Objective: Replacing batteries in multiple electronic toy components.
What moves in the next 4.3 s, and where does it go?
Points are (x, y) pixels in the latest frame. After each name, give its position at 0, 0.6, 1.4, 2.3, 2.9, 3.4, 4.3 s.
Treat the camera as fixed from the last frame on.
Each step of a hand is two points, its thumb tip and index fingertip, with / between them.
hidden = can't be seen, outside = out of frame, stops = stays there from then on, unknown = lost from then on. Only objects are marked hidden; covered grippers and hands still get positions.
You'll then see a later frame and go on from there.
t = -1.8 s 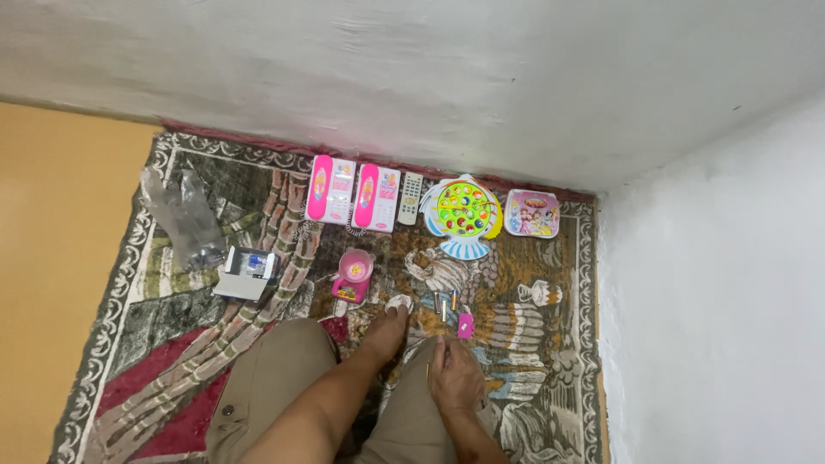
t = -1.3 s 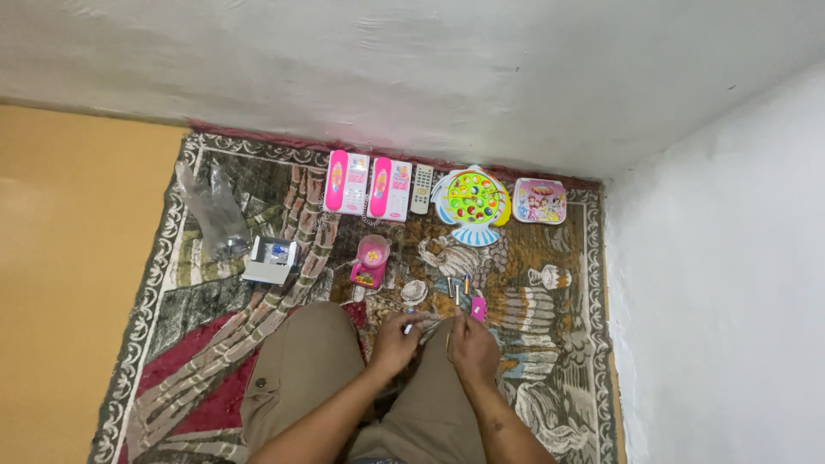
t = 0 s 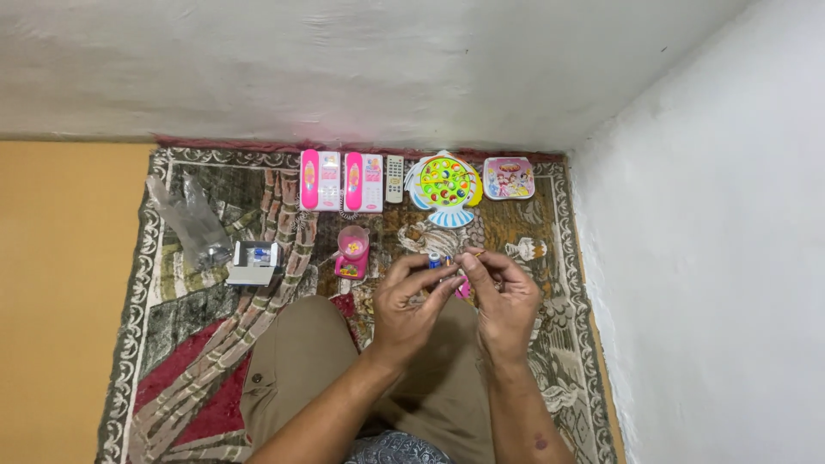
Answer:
blue and white AA battery: (436, 262) (438, 263) (424, 261) (420, 262) (409, 265) (388, 256) (404, 281)
yellow wire with small LED bulb: hidden (480, 267) hidden (431, 313) (417, 324) (404, 325) (406, 336)
left hand: (454, 285)/(450, 266) (452, 282)/(448, 271) (426, 268)/(422, 249) (415, 267)/(415, 256) (386, 265)/(393, 255) (355, 255)/(365, 244) (366, 274)/(378, 263)
right hand: (470, 262)/(472, 252) (473, 269)/(475, 253) (437, 289)/(437, 280) (439, 279)/(449, 264) (472, 262)/(439, 262) (449, 280)/(449, 264) (449, 296)/(455, 276)

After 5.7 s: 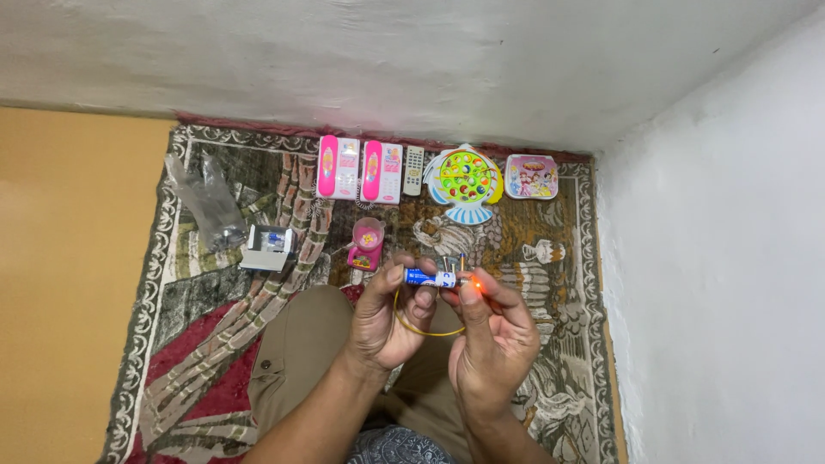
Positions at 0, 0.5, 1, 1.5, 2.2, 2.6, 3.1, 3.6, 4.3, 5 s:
blue and white AA battery: (431, 278) (419, 270) (412, 311) (412, 289) (455, 286) (453, 284) (455, 283) (460, 281) (477, 267) (428, 273)
yellow wire with small LED bulb: (427, 333) (463, 310) hidden hidden hidden hidden hidden hidden hidden hidden
pink and yellow toy blender: (366, 245) (366, 245) (366, 245) (366, 245) (370, 235) (366, 234) (389, 230) (398, 237) (403, 246) (410, 243)
left hand: (395, 273)/(407, 263) (388, 265)/(409, 261) (402, 311)/(404, 309) (414, 297)/(395, 275) (391, 254)/(346, 244) (388, 246)/(360, 238) (409, 239)/(417, 240) (375, 235)/(428, 226) (380, 245)/(425, 230) (390, 254)/(437, 232)
right hand: (474, 296)/(481, 277) (506, 265)/(518, 251) (473, 271)/(476, 267) (440, 278)/(434, 287) (453, 288)/(460, 284) (448, 288)/(455, 283) (450, 287)/(458, 281) (454, 285)/(462, 275) (492, 271)/(485, 259) (412, 295)/(420, 281)

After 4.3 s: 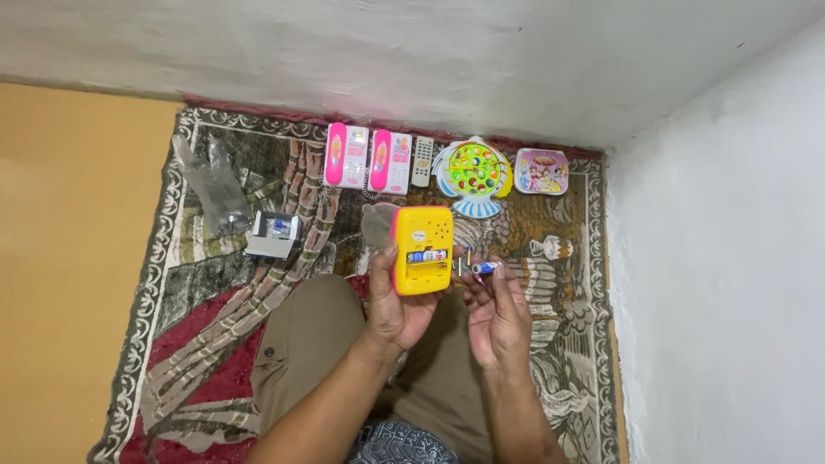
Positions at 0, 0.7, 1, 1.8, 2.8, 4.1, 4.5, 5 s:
blue and white AA battery: (486, 268) (439, 274) (441, 275) (444, 278) (431, 268) (481, 261) (419, 273) (415, 281)
pink and yellow toy blender: (416, 246) (423, 244) (421, 246) (431, 251) (412, 244) (414, 238) (410, 238) (393, 244)
left hand: (388, 244)/(435, 229) (399, 253)/(447, 232) (400, 258)/(448, 229) (405, 256)/(446, 238) (396, 255)/(434, 240) (390, 231)/(448, 230) (391, 240)/(437, 221) (378, 266)/(416, 222)
right hand: (501, 273)/(494, 260) (421, 296)/(431, 283) (427, 292)/(467, 267) (437, 267)/(463, 239) (419, 286)/(443, 255) (475, 278)/(465, 260) (422, 282)/(427, 262) (401, 302)/(423, 279)

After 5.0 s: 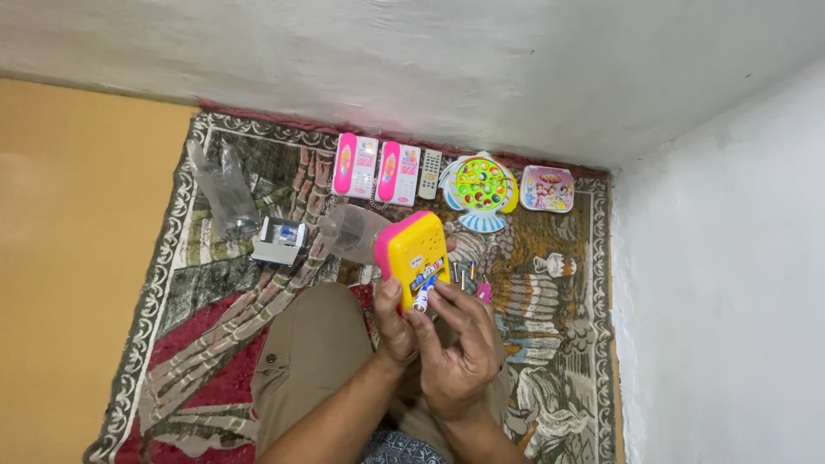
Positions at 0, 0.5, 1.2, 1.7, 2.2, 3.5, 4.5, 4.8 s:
blue and white AA battery: (424, 294) (426, 291) (418, 289) (432, 285) (413, 287) (432, 254) (424, 269) (426, 273)
pink and yellow toy blender: (405, 256) (404, 259) (411, 263) (419, 266) (410, 267) (430, 238) (422, 252) (426, 256)
pink battery cover: (485, 291) (485, 291) (485, 291) (485, 291) (485, 291) (488, 306) (513, 240) (442, 258)
left hand: (388, 277)/(426, 236) (387, 284)/(424, 240) (381, 265)/(427, 235) (392, 269)/(425, 250) (380, 259)/(423, 241) (396, 226)/(445, 224) (384, 235)/(442, 236) (388, 237)/(442, 240)
right hand: (409, 314)/(432, 293) (420, 309)/(432, 295) (428, 291)/(448, 269) (417, 281)/(444, 261) (431, 272)/(441, 260) (480, 317)/(491, 316) (507, 252)/(532, 219) (463, 261)/(463, 240)

